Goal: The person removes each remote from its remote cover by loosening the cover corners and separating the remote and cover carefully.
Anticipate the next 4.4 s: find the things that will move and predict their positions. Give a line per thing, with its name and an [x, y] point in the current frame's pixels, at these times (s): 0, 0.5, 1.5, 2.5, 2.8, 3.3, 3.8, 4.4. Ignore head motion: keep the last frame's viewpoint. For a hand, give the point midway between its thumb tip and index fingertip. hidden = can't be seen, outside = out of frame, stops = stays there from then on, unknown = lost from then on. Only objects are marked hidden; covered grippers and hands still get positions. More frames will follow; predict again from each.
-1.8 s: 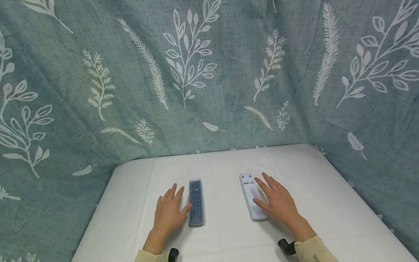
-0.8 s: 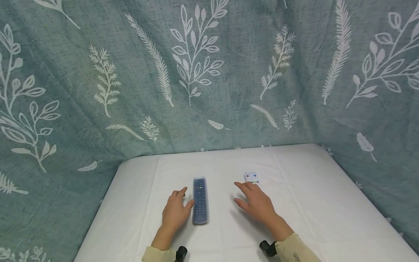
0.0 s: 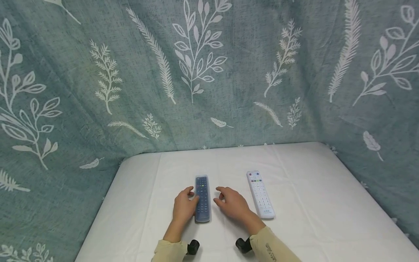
black remote control: [202, 199] [203, 199] [208, 201] [227, 196] [229, 198] [229, 197] [229, 193] [224, 195]
translucent silicone remote cover: [202, 199] [203, 199] [208, 201] [227, 196] [229, 198] [229, 197] [229, 193] [224, 195]
left hand: [201, 189] [202, 192] [208, 193] [226, 189] [228, 192] [227, 193] [222, 191] [224, 187]
right hand: [220, 192] [214, 197] [218, 197] [236, 190] [237, 192] [237, 192] [237, 189] [235, 194]

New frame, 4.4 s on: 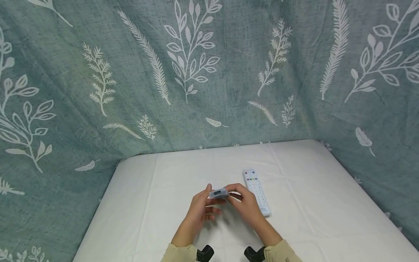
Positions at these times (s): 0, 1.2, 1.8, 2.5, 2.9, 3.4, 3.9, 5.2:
black remote control: [219, 194] [221, 199] [223, 199] [223, 200] [223, 200] [224, 201] stops
translucent silicone remote cover: [219, 194] [222, 201] [223, 201] [223, 203] [223, 203] [224, 203] [224, 204] [224, 207]
right hand: [230, 192] [235, 185] [230, 176] [226, 179] [227, 180] [228, 181] [228, 183] [231, 186]

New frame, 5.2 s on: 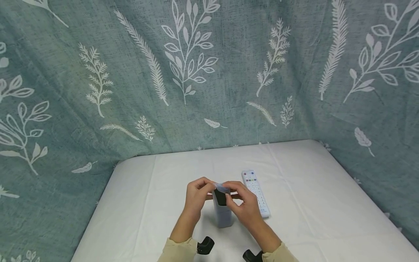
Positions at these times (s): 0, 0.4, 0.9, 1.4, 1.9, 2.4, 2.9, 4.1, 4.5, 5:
left hand: [220, 185] [218, 186] [220, 187] [220, 186] [221, 183] [224, 186] [224, 186] [223, 188] [224, 193] [223, 196]

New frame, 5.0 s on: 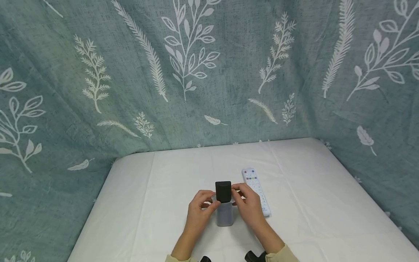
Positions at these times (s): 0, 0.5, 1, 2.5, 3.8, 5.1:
left hand: [224, 195] [221, 194] [220, 192] [219, 196] [220, 201] [219, 204]
right hand: [234, 187] [234, 194] [233, 191] [235, 195] [236, 202] [236, 203]

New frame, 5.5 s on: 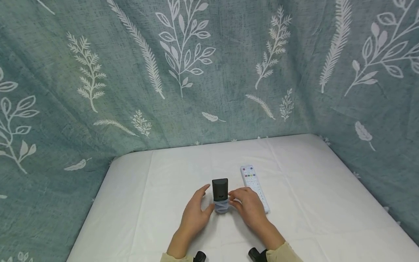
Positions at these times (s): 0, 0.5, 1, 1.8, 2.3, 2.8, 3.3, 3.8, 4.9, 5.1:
black remote control: [221, 196] [221, 197] [219, 197] [219, 195] [221, 191] [223, 190] [228, 190] [228, 192] stops
translucent silicone remote cover: [221, 207] [221, 206] [221, 206] [211, 198] [207, 193] [206, 189] [211, 188] [210, 190] stops
left hand: [217, 194] [228, 199] [228, 202] [220, 197] [213, 192] [210, 188] [212, 191] [215, 187] [212, 184] [211, 185]
right hand: [234, 199] [233, 199] [233, 199] [234, 192] [239, 182] [241, 179] [249, 180] [250, 183] stops

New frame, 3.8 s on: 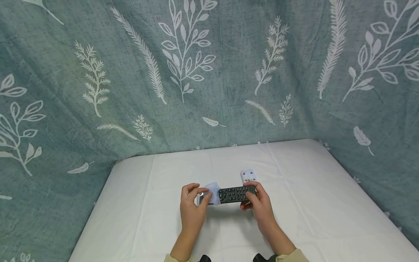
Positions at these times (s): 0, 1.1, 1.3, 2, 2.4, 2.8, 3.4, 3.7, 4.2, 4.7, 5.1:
left hand: [215, 190] [212, 188] [211, 188] [209, 192] [208, 191] [205, 190] stops

